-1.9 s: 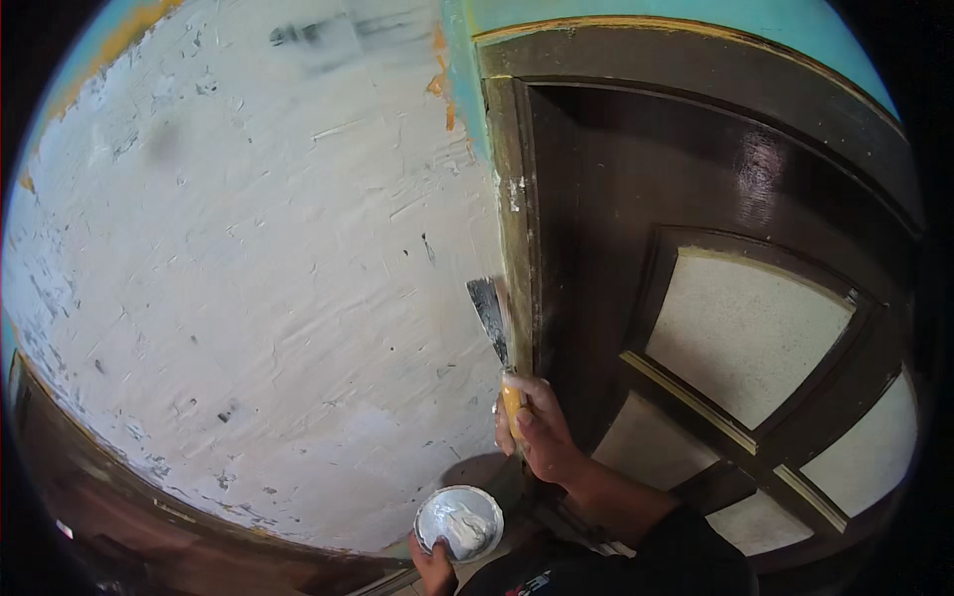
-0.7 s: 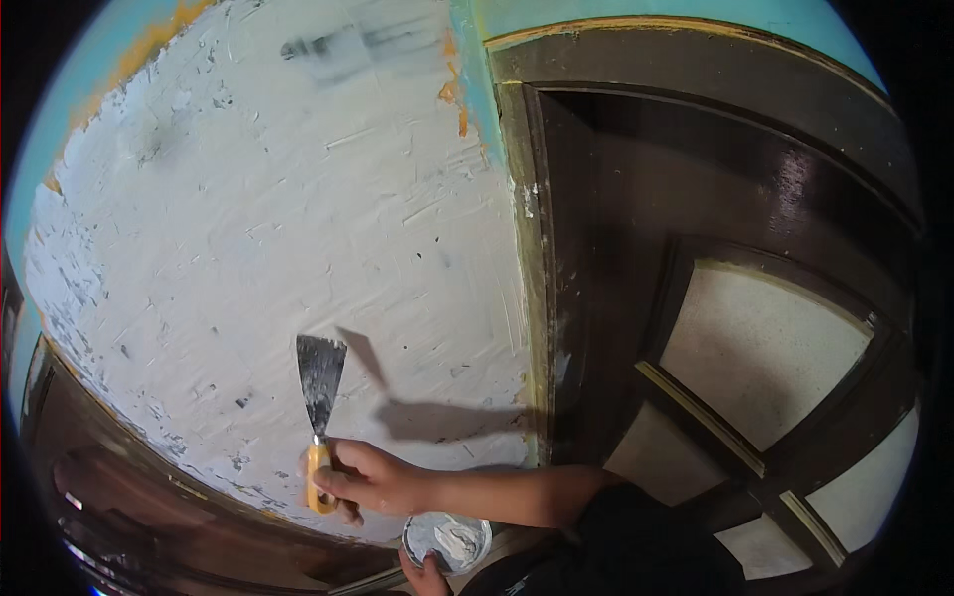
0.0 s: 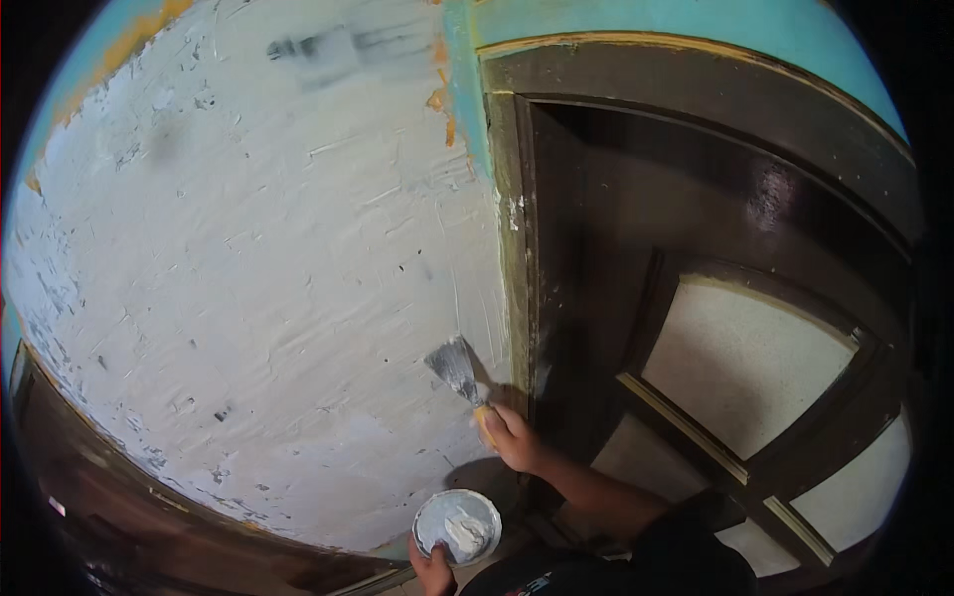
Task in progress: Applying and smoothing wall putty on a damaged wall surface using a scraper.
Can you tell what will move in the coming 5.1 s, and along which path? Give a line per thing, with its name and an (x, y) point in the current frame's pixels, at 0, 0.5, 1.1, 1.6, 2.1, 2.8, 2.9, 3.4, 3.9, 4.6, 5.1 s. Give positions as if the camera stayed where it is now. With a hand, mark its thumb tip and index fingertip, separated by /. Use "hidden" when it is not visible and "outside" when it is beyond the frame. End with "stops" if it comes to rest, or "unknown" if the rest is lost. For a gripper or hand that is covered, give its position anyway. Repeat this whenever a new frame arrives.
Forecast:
metal scraper with yellow handle: (468, 387) (477, 379) (477, 380) (472, 343) (473, 355) (446, 299) (467, 345) (461, 283) (478, 322) (472, 314) (458, 320)
right hand: (483, 407)/(472, 417) (490, 396)/(480, 406) (491, 401)/(477, 404) (489, 363)/(482, 378) (488, 374)/(471, 383) (468, 333)/(454, 347) (485, 368)/(467, 378) (488, 327)/(472, 342) (494, 346)/(480, 361) (489, 342)/(480, 357) (480, 354)/(470, 363)

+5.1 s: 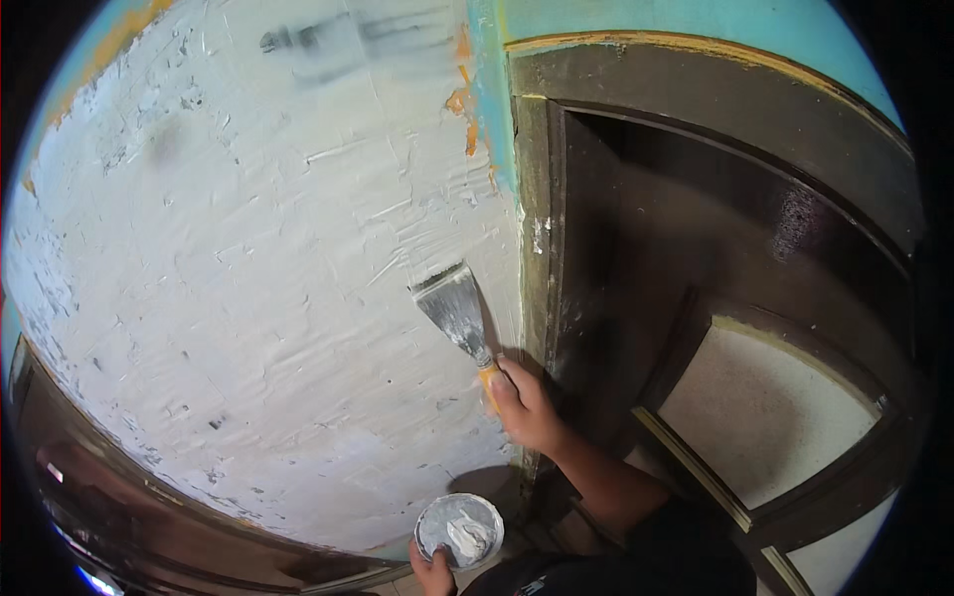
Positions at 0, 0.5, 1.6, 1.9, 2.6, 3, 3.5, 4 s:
metal scraper with yellow handle: (473, 340) (459, 331) (478, 368) (474, 369) (507, 340) (497, 379) (441, 235) (499, 287)
small round tub of white putty: (459, 532) (460, 529) (459, 531) (462, 535) (454, 543) (468, 533) (465, 538) (443, 544)
left hand: (438, 549)/(435, 546) (443, 548)/(431, 544) (441, 545)/(436, 538) (443, 548)/(433, 544) (434, 561)/(414, 550) (448, 552)/(436, 534) (443, 552)/(434, 533) (420, 559)/(408, 539)
right hand: (493, 379)/(482, 386) (482, 377)/(471, 383) (495, 391)/(491, 404) (491, 394)/(479, 403) (517, 385)/(506, 384) (551, 386)/(545, 354) (469, 177)/(476, 161) (523, 341)/(513, 340)

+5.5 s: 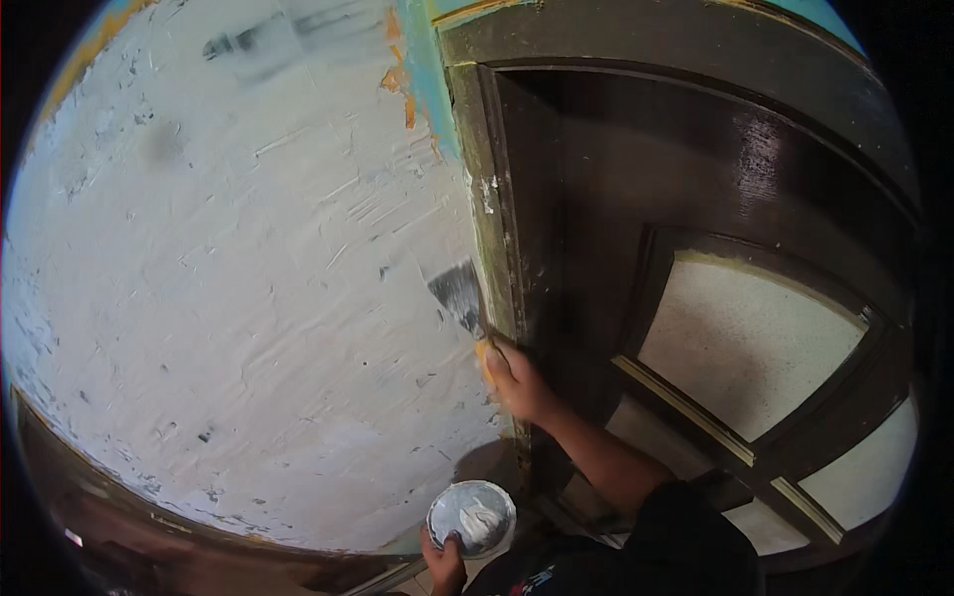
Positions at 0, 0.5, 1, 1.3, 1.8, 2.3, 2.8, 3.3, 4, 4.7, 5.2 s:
metal scraper with yellow handle: (471, 322) (452, 336) (444, 322) (447, 323) (450, 348) (463, 336) (462, 317) (487, 330) (450, 320) (468, 312) (428, 312)
small round tub of white putty: (471, 519) (470, 518) (472, 516) (470, 518) (470, 519) (470, 516) (469, 516) (465, 518) (459, 532) stops
left hand: (451, 539)/(435, 521) (454, 539)/(440, 523) (457, 534)/(440, 518) (454, 536)/(437, 520) (454, 538)/(437, 522) (456, 536)/(441, 522) (453, 534)/(443, 532) (447, 538)/(437, 538) (442, 552)/(422, 541) (439, 558)/(419, 544) (435, 556)/(419, 544)
right hand: (494, 357)/(485, 370) (473, 364)/(471, 376) (467, 359)/(464, 370) (469, 358)/(466, 370) (466, 367)/(461, 377) (489, 370)/(476, 376) (486, 355)/(483, 368) (503, 363)/(490, 357) (480, 373)/(471, 337) (488, 369)/(484, 326) (453, 371)/(435, 323)

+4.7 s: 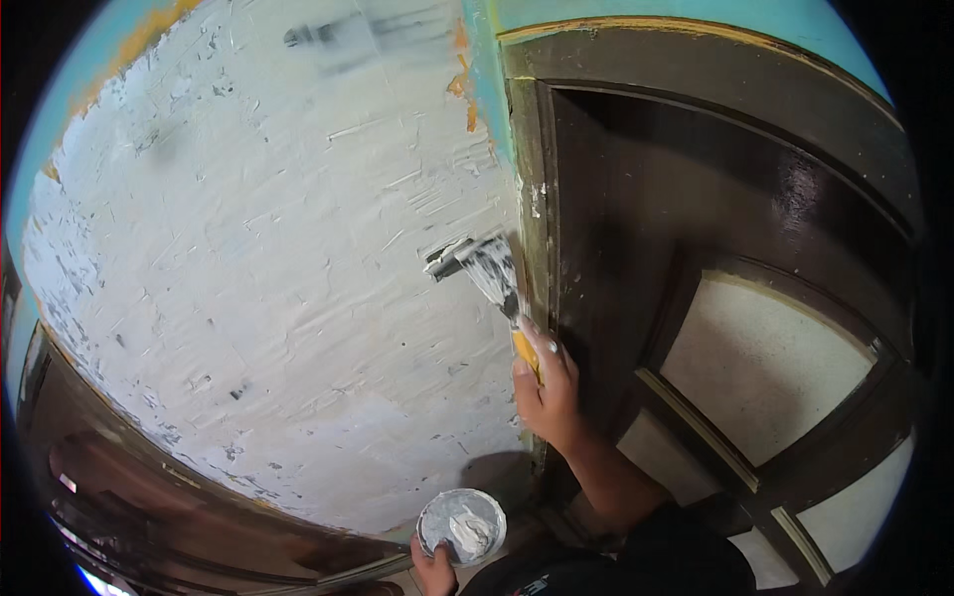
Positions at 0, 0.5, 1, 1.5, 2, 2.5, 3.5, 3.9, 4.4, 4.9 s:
metal scraper with yellow handle: (508, 305) (469, 302) (493, 325) (473, 322) (503, 398) (476, 365) (500, 361) (503, 362) (476, 337) (509, 362)
small round tub of white putty: (461, 527) (459, 527) (467, 521) (465, 519) (478, 517) (474, 524) (480, 517) (488, 520) (477, 526) (475, 523)
left hand: (440, 546)/(424, 531) (437, 544)/(423, 531) (445, 538)/(433, 528) (443, 536)/(432, 526) (458, 533)/(447, 526) (454, 542)/(439, 527) (460, 535)/(445, 519) (468, 538)/(454, 521) (459, 543)/(444, 528) (456, 541)/(442, 525)
right hand: (520, 362)/(522, 320) (485, 362)/(475, 313) (506, 377)/(502, 338) (493, 378)/(482, 333) (514, 428)/(513, 400) (494, 404)/(488, 373) (512, 405)/(503, 367) (516, 406)/(512, 371) (486, 388)/(482, 347) (518, 408)/(515, 376)

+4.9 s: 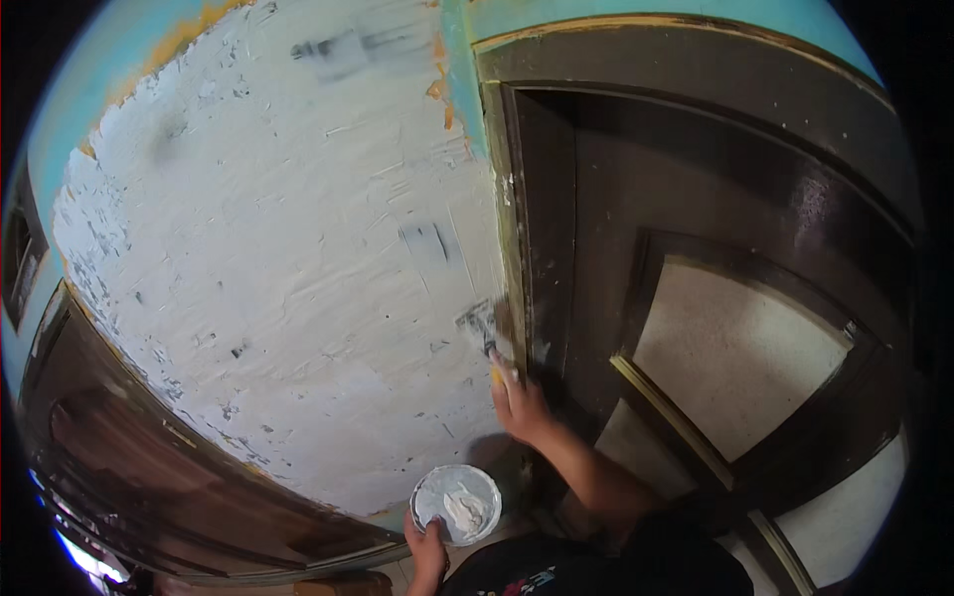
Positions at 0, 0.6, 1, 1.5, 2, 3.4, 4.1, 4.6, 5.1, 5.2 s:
metal scraper with yellow handle: (489, 344) (515, 408) (469, 242) (512, 409) (431, 259) (427, 216) (423, 273) (435, 207) (500, 399) (493, 321)
small round tub of white putty: (455, 505) (444, 516) (455, 506) (443, 516) (448, 506) (443, 498) (434, 500) (441, 504) (442, 507) (449, 499)
left hand: (435, 521)/(423, 504) (427, 534)/(410, 516) (435, 523)/(422, 505) (425, 532)/(410, 513) (429, 521)/(418, 504) (423, 512)/(413, 493) (417, 514)/(407, 496) (421, 517)/(412, 498) (423, 519)/(413, 500) (428, 512)/(420, 493)
right hand: (496, 390)/(493, 357) (519, 437)/(519, 410) (479, 308)/(482, 263) (519, 442)/(518, 414) (447, 329)/(443, 284) (447, 284)/(437, 233) (448, 332)/(439, 291) (456, 288)/(454, 238) (511, 433)/(510, 407) (501, 378)/(502, 343)

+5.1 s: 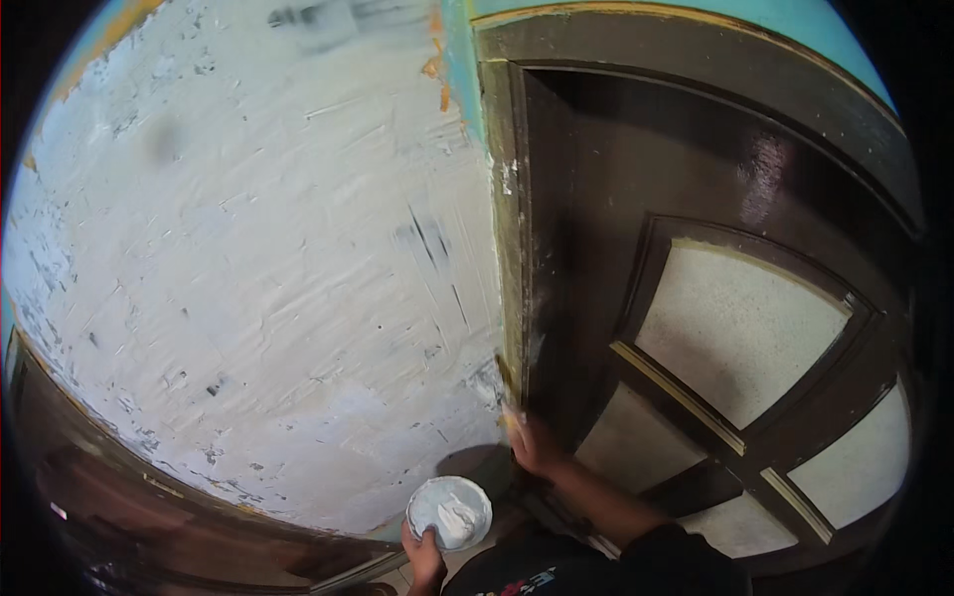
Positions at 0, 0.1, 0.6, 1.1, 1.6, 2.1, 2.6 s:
metal scraper with yellow handle: (496, 396) (487, 318) (499, 431) (455, 206) (495, 283) (503, 334) (491, 358)
right hand: (513, 430)/(509, 404) (502, 376)/(500, 340) (519, 450)/(520, 424) (489, 276)/(494, 226) (502, 341)/(515, 299) (507, 379)/(504, 363) (494, 389)/(491, 384)

